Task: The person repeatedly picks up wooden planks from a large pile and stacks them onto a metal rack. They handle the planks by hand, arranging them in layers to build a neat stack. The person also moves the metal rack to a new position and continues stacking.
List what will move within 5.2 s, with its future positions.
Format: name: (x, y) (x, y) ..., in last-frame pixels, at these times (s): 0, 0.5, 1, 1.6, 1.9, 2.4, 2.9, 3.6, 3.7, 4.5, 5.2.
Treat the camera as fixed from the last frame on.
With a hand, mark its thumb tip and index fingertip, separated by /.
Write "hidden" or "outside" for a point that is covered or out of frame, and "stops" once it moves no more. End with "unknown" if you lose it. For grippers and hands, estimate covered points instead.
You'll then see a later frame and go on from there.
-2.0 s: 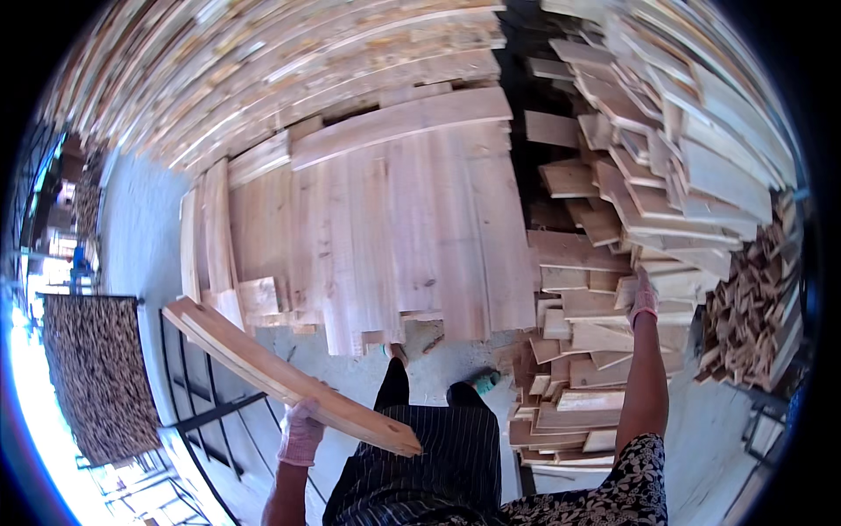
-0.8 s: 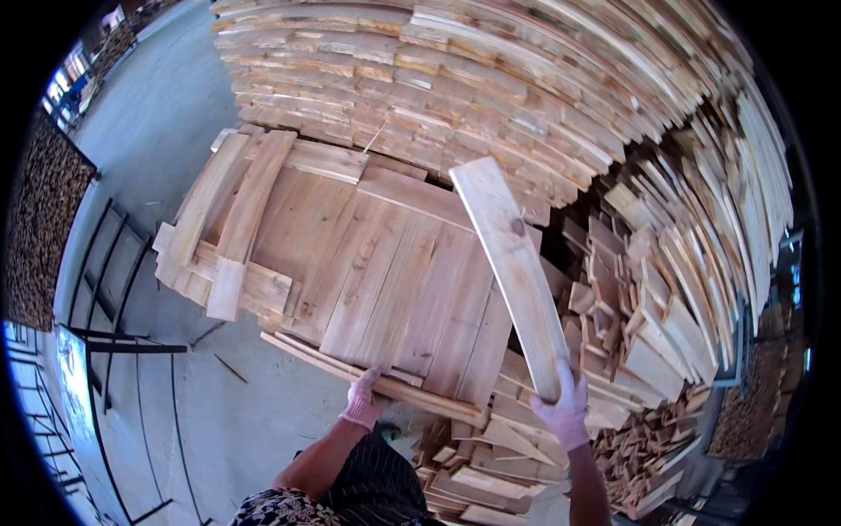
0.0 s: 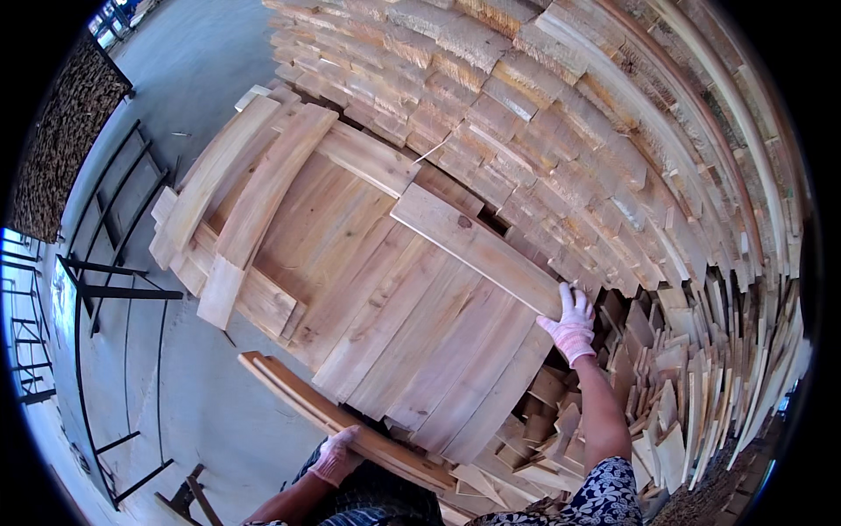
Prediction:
bunch of knotted tan planks: (344, 421) (344, 413) (353, 415) (396, 378) (395, 383) (415, 395) (410, 377) (408, 360) stops
pale plank with a dark knot: (480, 250) (474, 243) (472, 241) (515, 271) stops
bunch of wide grey-marked planks: hidden hidden hidden hidden hidden hidden (461, 473) (461, 473) (458, 479) (454, 478) (447, 500)
bunch of short pinkish planks: hidden hidden hidden hidden hidden hidden outside outside outside (442, 523) outside
left hand: (355, 428)/(361, 424) (361, 426)/(365, 420) (377, 426)/(377, 416) (399, 430)/(387, 409) (393, 448)/(387, 420) (350, 386)/(394, 357) (353, 401)/(401, 390) (424, 472)/(416, 442) (434, 473)/(416, 442) (433, 471)/(412, 453) (453, 522)/(442, 505)
right hand: (540, 322)/(564, 283) (491, 279)/(502, 230) (485, 285)/(489, 237) (432, 429)/(427, 392) (411, 412)/(399, 383) (411, 401)/(400, 383) (420, 478)/(437, 472) (424, 517)/outside (428, 524)/outside (421, 517)/(408, 514) (419, 523)/(420, 523)

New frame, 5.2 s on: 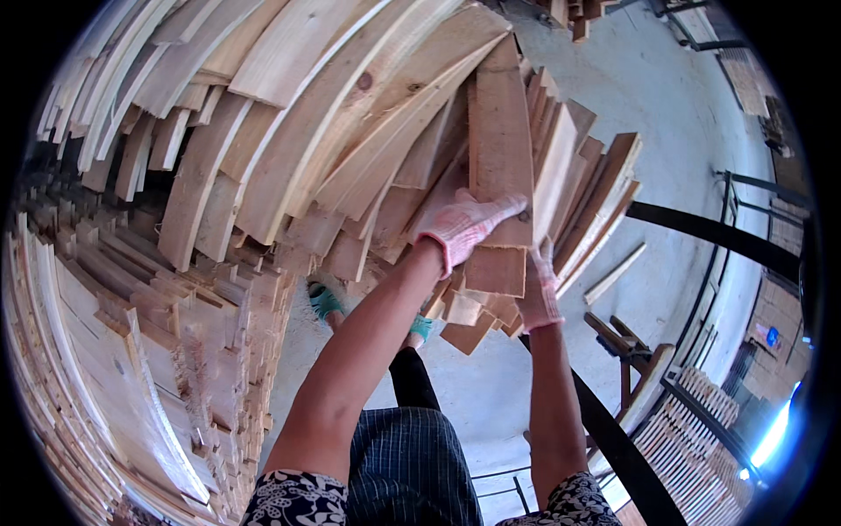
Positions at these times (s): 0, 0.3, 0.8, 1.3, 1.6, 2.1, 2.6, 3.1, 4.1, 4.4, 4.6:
bunch of wide grey-marked planks: (502, 158) (478, 198) (439, 300) (365, 271) (112, 347) (123, 333) (187, 481) (191, 501) (187, 471) (189, 467) (188, 455)
bunch of short pinkish planks: (552, 171) (544, 211) (492, 342) outside hidden (101, 445) (121, 459) (136, 476) (145, 462) (148, 469) (149, 474)
left hand: (506, 189)/(482, 196) (497, 254)/(459, 239) (438, 378)/(413, 350) outside/(331, 444) outside/(169, 473) (158, 472)/(157, 450) outside outside (217, 516)/(197, 516) (203, 515)/(196, 507) (197, 505)/(195, 498)
right hand: (524, 250)/(535, 231) (472, 310)/(501, 271) (480, 373)/(456, 357) outside/(427, 459) outside/(143, 475) (143, 428)/(100, 395) (156, 446)/(105, 418) (166, 481)/(130, 448) (170, 463)/(142, 433) (167, 468)/(144, 442) (169, 473)/(148, 446)

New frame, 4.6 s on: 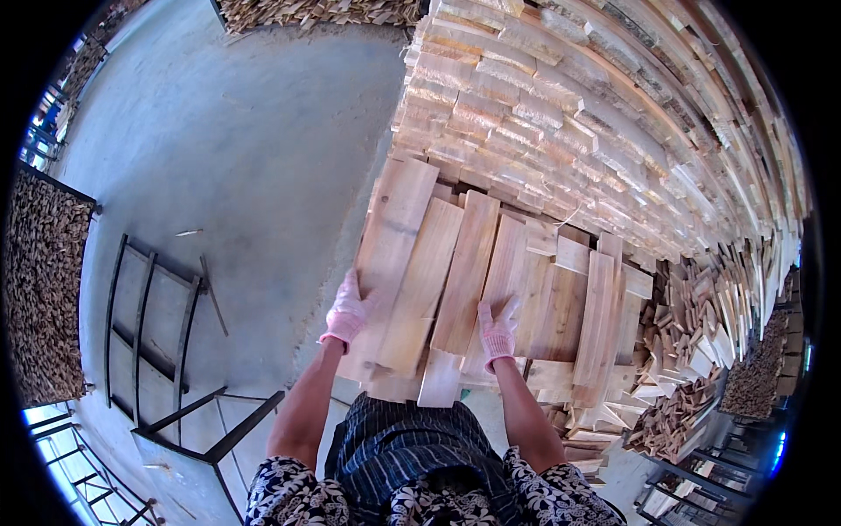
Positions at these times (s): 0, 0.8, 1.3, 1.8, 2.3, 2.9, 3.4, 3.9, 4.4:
bunch of wide grey-marked planks: (390, 263) (376, 268) (354, 241) (345, 243) (348, 256) (328, 238) (337, 235) (344, 246) (318, 225)
bunch of short pinkish planks: (503, 289) (485, 280) (474, 283) stops
pinkish-brown plank: (595, 320) (595, 320) (595, 320) (589, 309) (519, 306) (504, 305) stops
bunch of long tan planks: (616, 316) (616, 316) (616, 316) (616, 316) (616, 316) (606, 315) (609, 336) (553, 300) (570, 312)
left hand: (380, 295)/(352, 271) (376, 298)/(346, 273) (352, 297)/(329, 272) (342, 287)/(325, 265) (349, 288)/(317, 266) (325, 284)/(305, 264) (337, 290)/(326, 266) (345, 281)/(327, 277) (320, 273)/(312, 260)
right hand: (480, 304)/(519, 297) (462, 307)/(506, 290) (452, 307)/(491, 293) (571, 339)/(601, 316) (499, 330)/(529, 312) (576, 329)/(603, 313) (584, 363)/(611, 342) (516, 311)/(537, 295) (520, 312)/(536, 291)

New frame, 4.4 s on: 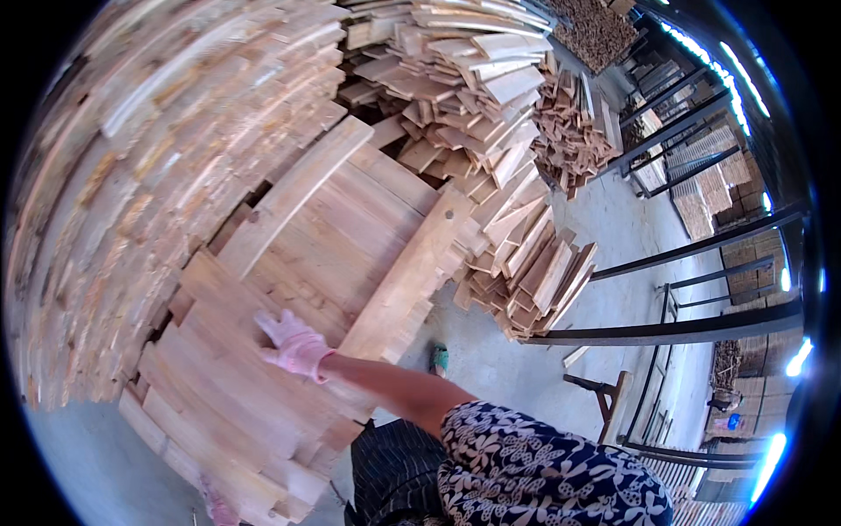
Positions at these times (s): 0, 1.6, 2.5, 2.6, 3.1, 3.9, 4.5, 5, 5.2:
bunch of reddish mottled planks: hidden (518, 265) (519, 284) (517, 301) (507, 318) (507, 253) (358, 262) (345, 280) (318, 289)
long pale plank: hidden hidden hidden hidden hidden hidden (464, 329) (400, 281) (400, 281)
bunch of short pale planks: hidden (544, 281) (548, 300) (555, 313) (551, 315) (555, 187) (390, 205) (395, 201) (370, 199)
long tan plank: hidden (534, 268) (534, 287) (536, 298) (530, 300) (501, 157) (339, 209) (353, 210) (330, 201)
left hand: (210, 480)/(204, 474) (508, 293)/(492, 293) (522, 308)/(508, 310) (529, 308)/(516, 318) (524, 322)/(510, 317) (548, 292)/(487, 244) (418, 267)/(362, 274) (382, 279)/(334, 289) (331, 291)/(310, 284)
right hand: (270, 355)/(261, 318) (531, 301)/(526, 314) (559, 309)/(538, 315) (564, 316)/(540, 324) (560, 323)/(537, 329) (580, 226)/(540, 227) (417, 235)/(417, 183) (408, 234)/(404, 185) (386, 231)/(380, 179)

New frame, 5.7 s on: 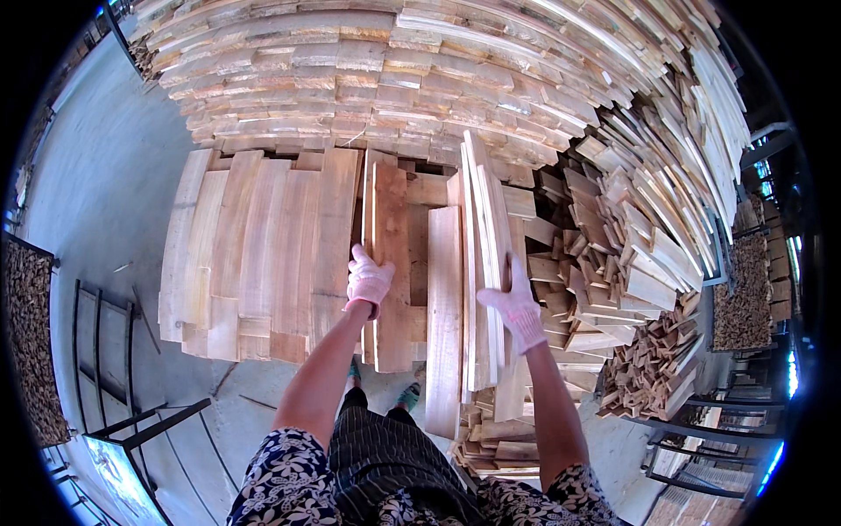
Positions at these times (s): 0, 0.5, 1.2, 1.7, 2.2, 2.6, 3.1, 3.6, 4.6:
bunch of reddish mottled planks: (386, 263) (371, 255) (366, 247) stops
long pale plank: (444, 320) (444, 320) (426, 300) (471, 276) (271, 280) (259, 274) stops
long pinkish-brown plank: hidden hidden hidden hidden (429, 283) (429, 283) (449, 279) (426, 280) (328, 262)
bunch of short pale planks: (490, 256) (524, 288) (509, 276) (508, 271) (500, 294) (537, 301) (512, 309) (515, 264) hidden
long tan plank: (473, 250) (478, 269) (478, 269) (478, 269) (478, 269) (478, 269) (478, 269) (488, 261) (492, 282)
left hand: (388, 266)/(367, 252) (401, 279)/(398, 258) (436, 250)/(407, 221) (481, 245)/(452, 241) (268, 248)/(253, 232) (424, 287)/(412, 255) (471, 278)/(433, 239) (451, 273)/(406, 226) (345, 260)/(319, 225)
right hand: (478, 296)/(510, 252) (506, 336)/(538, 296) (489, 312)/(524, 281) (487, 312)/(519, 282) (473, 328)/(508, 295) (513, 331)/(548, 300) (496, 328)/(527, 303) (494, 316)/(526, 293) (511, 302)/(526, 283)

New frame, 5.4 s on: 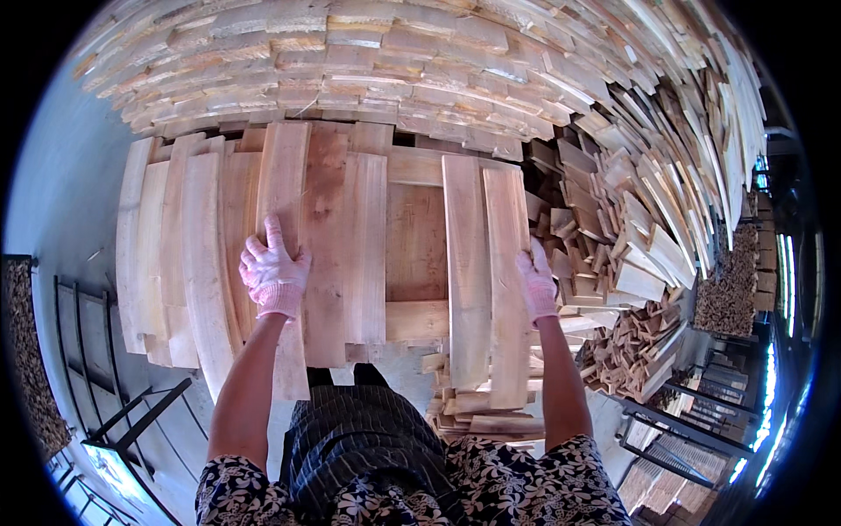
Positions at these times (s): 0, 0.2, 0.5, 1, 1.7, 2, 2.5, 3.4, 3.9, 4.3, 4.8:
long pale plank: (206, 276) (206, 276) (206, 276) (206, 276) (206, 276) (207, 269) (210, 269) (295, 402) (274, 388) (240, 363) (239, 380)
long pinkish-brown plank: (281, 256) (282, 258) (283, 253) (281, 254) (285, 252) (290, 255) (332, 259) (303, 261) (310, 253) (214, 167) (198, 153)
long tan plank: (467, 270) (455, 263) (453, 266) (404, 250) (353, 251) (353, 251) (353, 251) (353, 251) hidden hidden hidden
light yellowish plank: (509, 283) (481, 269) (466, 245) (473, 254) (445, 249) (372, 254) (372, 254) (372, 254) hidden hidden hidden
left hand: (301, 253)/(267, 218) (301, 252)/(266, 218) (304, 254)/(271, 220) (304, 253)/(269, 218) (310, 256)/(276, 220) (240, 257)/(202, 229) (241, 244)/(203, 217) (267, 387)/(265, 384) (253, 376)/(254, 376) (223, 355)/(221, 363) (227, 374)/(231, 377)
right hand: (511, 256)/(521, 238) (450, 261)/(490, 229) (440, 249)/(471, 214) (405, 231)/(425, 207) (448, 220)/(464, 214) (271, 264)/(313, 225) (313, 270)/(341, 216) (337, 282)/(305, 240) (341, 284)/(309, 234) (246, 191)/(222, 139) (222, 168)/(202, 129)

